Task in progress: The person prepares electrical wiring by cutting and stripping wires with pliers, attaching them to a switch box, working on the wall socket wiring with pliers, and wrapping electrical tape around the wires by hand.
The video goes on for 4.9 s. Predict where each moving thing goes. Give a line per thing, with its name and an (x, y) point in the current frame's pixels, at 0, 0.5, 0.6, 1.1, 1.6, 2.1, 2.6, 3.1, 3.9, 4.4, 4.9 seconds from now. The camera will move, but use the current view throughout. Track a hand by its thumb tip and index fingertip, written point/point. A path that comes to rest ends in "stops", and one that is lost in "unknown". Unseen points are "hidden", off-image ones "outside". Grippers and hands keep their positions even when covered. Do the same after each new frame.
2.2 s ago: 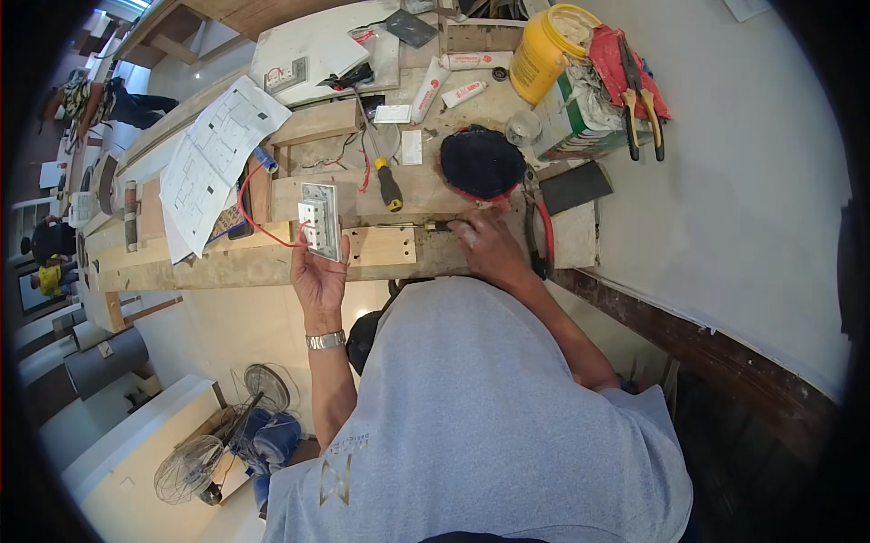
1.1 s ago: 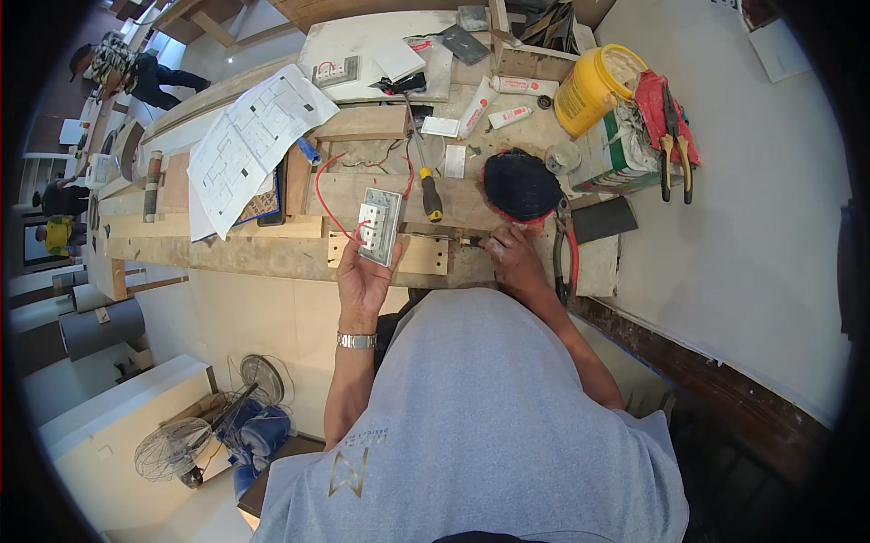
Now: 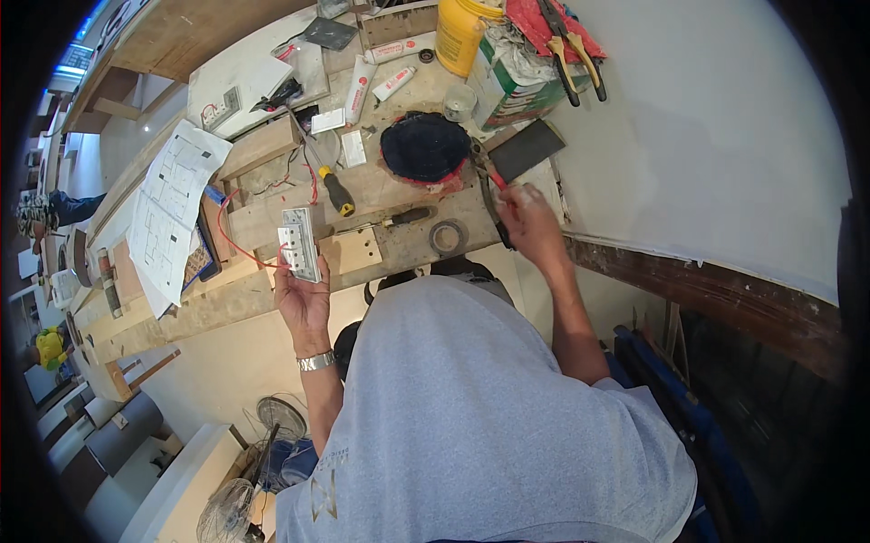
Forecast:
white and grey switch plate: (299, 244) (300, 242) (301, 246) (287, 247) (292, 230) (298, 225) (280, 215) (273, 207) (258, 189) (247, 196) (254, 207)
long screwdriver with yellow and black handle: (325, 172) (325, 172) (325, 172) (409, 171) (414, 249) (417, 243) (424, 251) (424, 265) (425, 259) (401, 256) (369, 235)
length of red wire: (227, 240) (228, 236) (232, 235) (232, 237) (236, 211) (244, 203) (258, 191) (256, 187) (239, 181) (242, 211) (235, 195)
left hand: (281, 265)/(282, 245) (281, 265)/(282, 244) (282, 267)/(284, 245) (265, 263)/(269, 243) (270, 244)/(277, 224) (274, 236)/(285, 217) (263, 232)/(265, 218) (253, 231)/(254, 213) (235, 224)/(226, 193) (224, 228)/(221, 201) (237, 228)/(238, 211)
right hand: (503, 208)/(506, 198) (387, 239)/(379, 217) (354, 230)/(349, 204) (458, 178)/(448, 167) (472, 247)/(458, 234) (471, 241)/(456, 231) (481, 226)/(460, 241) (454, 249)/(436, 279) (449, 247)/(417, 277) (429, 245)/(409, 266) (393, 254)/(375, 215)

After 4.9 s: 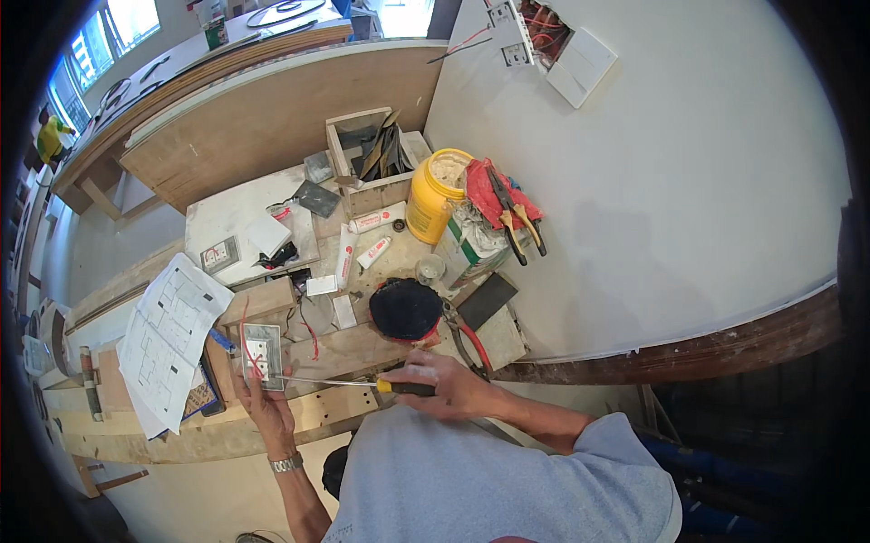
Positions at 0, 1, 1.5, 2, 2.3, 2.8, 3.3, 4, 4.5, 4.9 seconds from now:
white and grey switch plate: (262, 356) (284, 374) (293, 365) (297, 370) (297, 372) (297, 369) (306, 368) (314, 371) (293, 365) (297, 364)
long screwdriver with yellow and black handle: (383, 386) (394, 390) (407, 376) (407, 376) (408, 381) (414, 376) (395, 321) (351, 348) stops
length of red wire: (245, 342) (256, 342) (266, 333) (263, 340) (264, 341) (262, 340) (287, 333) (380, 303) (385, 296) (338, 347)
left hand: (248, 372)/(246, 357) (271, 387)/(272, 376) (278, 374)/(283, 366) (280, 380)/(287, 369) (278, 380)/(284, 372) (277, 380)/(285, 368) (290, 376)/(295, 369) (305, 373)/(303, 369) (279, 371)/(259, 367) (312, 351)/(330, 333)
right hand: (400, 399)/(383, 370) (415, 388)/(413, 373) (430, 387)/(426, 366) (429, 376)/(426, 358) (428, 378)/(425, 369) (432, 379)/(429, 368) (407, 342)/(411, 332) (380, 307)/(359, 325) (384, 307)/(365, 312) (361, 369)/(348, 361)

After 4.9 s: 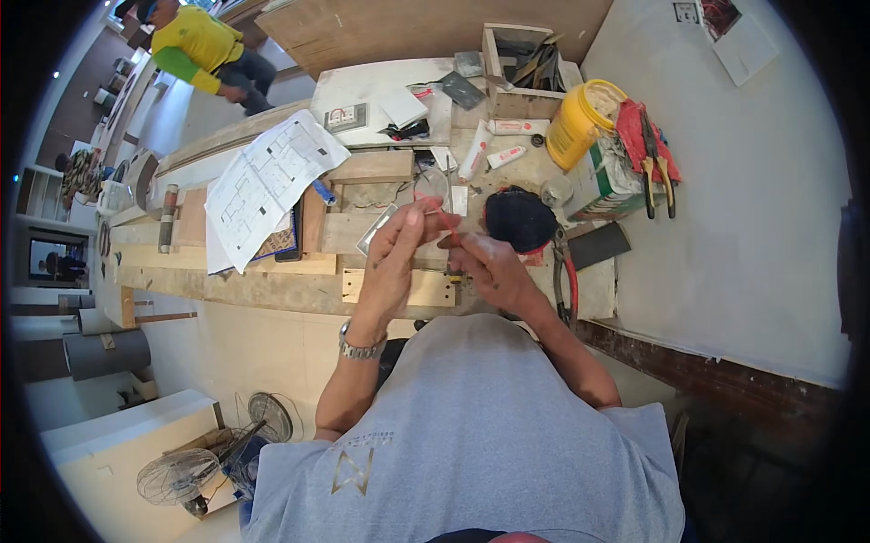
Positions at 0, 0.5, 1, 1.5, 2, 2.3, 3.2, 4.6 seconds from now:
length of red wire: (443, 221) (423, 251) (410, 247) (414, 256) (411, 250) (408, 252) (426, 234) (438, 249)
left hand: (417, 213)/(440, 204) (377, 210)/(382, 200) (361, 214)/(369, 208) (363, 212)/(373, 210) (368, 202)/(385, 208) (381, 197)/(395, 207) (378, 205)/(391, 206) (394, 226)/(405, 226)
right hand: (457, 253)/(447, 242) (450, 278)/(445, 276) (446, 275)/(439, 282) (452, 284)/(450, 283) (454, 289)/(449, 280) (445, 292)/(441, 284) (475, 276)/(474, 269) (487, 279)/(486, 276)

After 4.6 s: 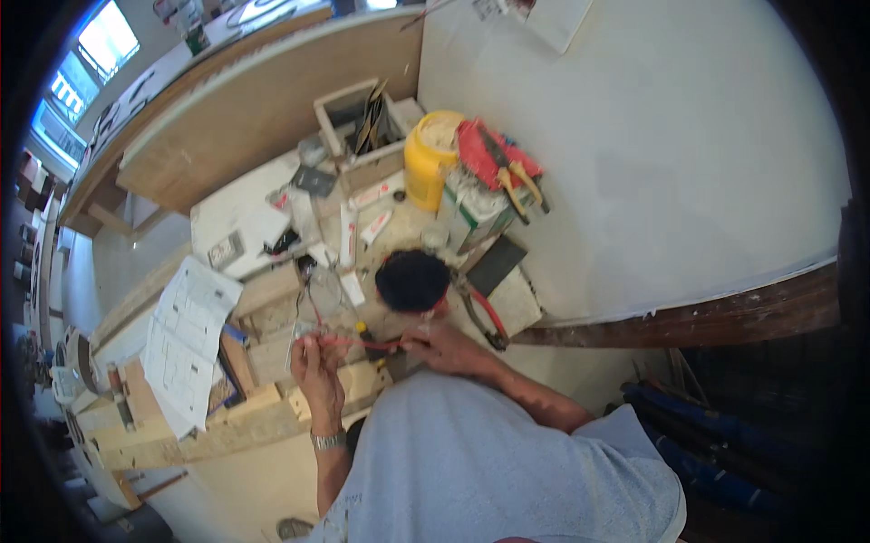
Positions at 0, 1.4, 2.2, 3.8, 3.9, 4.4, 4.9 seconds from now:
length of red wire: (353, 342) (348, 343) (280, 375) (336, 330) (338, 327) (360, 318) (364, 323)
pliers with red and black handles: (477, 308) (477, 308) (477, 308) (473, 315) (466, 315) (414, 324) (408, 324)
left hand: (307, 339)/(316, 335) (310, 329)/(320, 320) (264, 348)/(263, 335) (338, 330)/(340, 322) (341, 329)/(344, 320) (366, 322)/(367, 310) (369, 327)/(370, 317)
right hand: (409, 348)/(408, 344) (404, 357)/(403, 356) (432, 315)/(431, 312) (482, 335)/(475, 333) (474, 335)/(465, 332) (430, 347)/(411, 341) (427, 350)/(409, 344)

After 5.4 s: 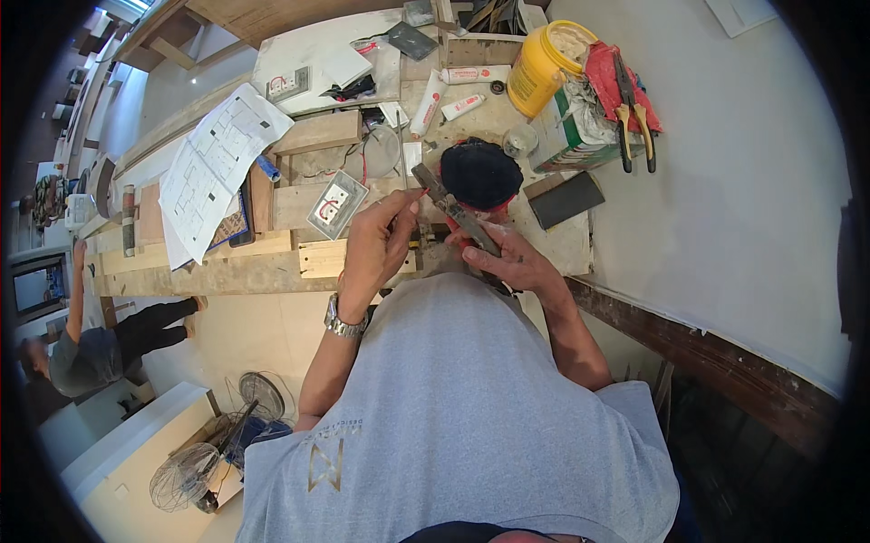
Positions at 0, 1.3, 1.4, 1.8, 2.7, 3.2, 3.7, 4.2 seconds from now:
length of red wire: (415, 198) (416, 202) (419, 204) (427, 210) (431, 170) (414, 189) (219, 145) (315, 204)
pliers with red and black handles: (459, 217) (458, 219) (460, 221) (463, 224) (472, 200) (460, 199) (507, 214) (463, 206)
left hand: (415, 206)/(421, 194) (416, 206)/(421, 199) (417, 208)/(422, 201) (426, 214)/(433, 206) (429, 175)/(432, 186) (415, 178)/(430, 174) (222, 146)/(232, 141) (296, 164)/(316, 148)
right hand: (464, 255)/(454, 243) (459, 246)/(457, 229) (458, 243)/(457, 228) (445, 250)/(450, 240) (455, 230)/(457, 213) (449, 224)/(460, 211) (487, 244)/(492, 239) (457, 240)/(457, 217)

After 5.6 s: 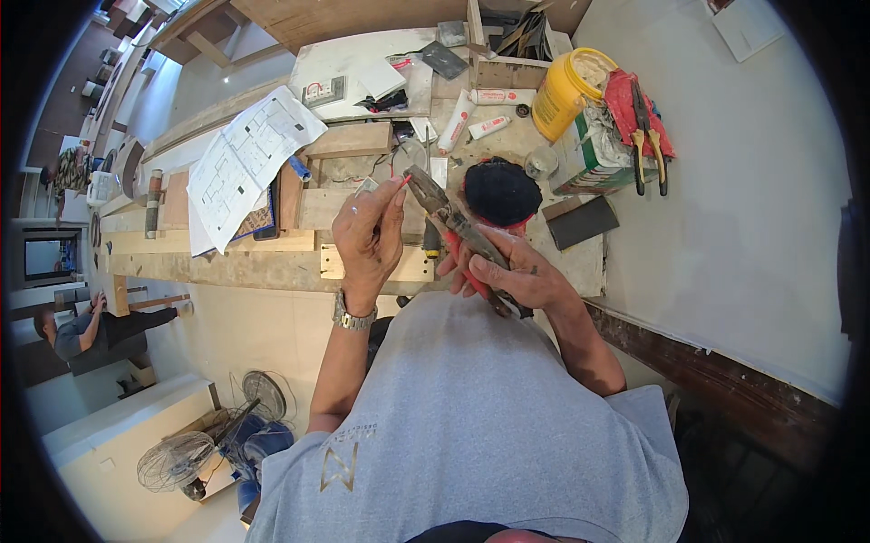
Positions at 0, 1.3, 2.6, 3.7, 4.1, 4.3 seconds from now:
length of red wire: (401, 186) (407, 191) (407, 185) (430, 219) (446, 232) (445, 225)
pliers with red and black handles: (462, 235) (465, 239) (464, 236) (479, 205) (478, 200) (481, 196)
left hand: (399, 194)/(396, 182) (401, 201)/(398, 189) (402, 192)/(406, 186) (386, 208)/(374, 184) (433, 235)/(437, 224) (435, 233)/(441, 220)
right hand: (468, 260)/(452, 251) (479, 268)/(472, 274) (483, 251)/(468, 267) (466, 234)/(471, 238) (467, 222)/(465, 229) (470, 217)/(466, 223)

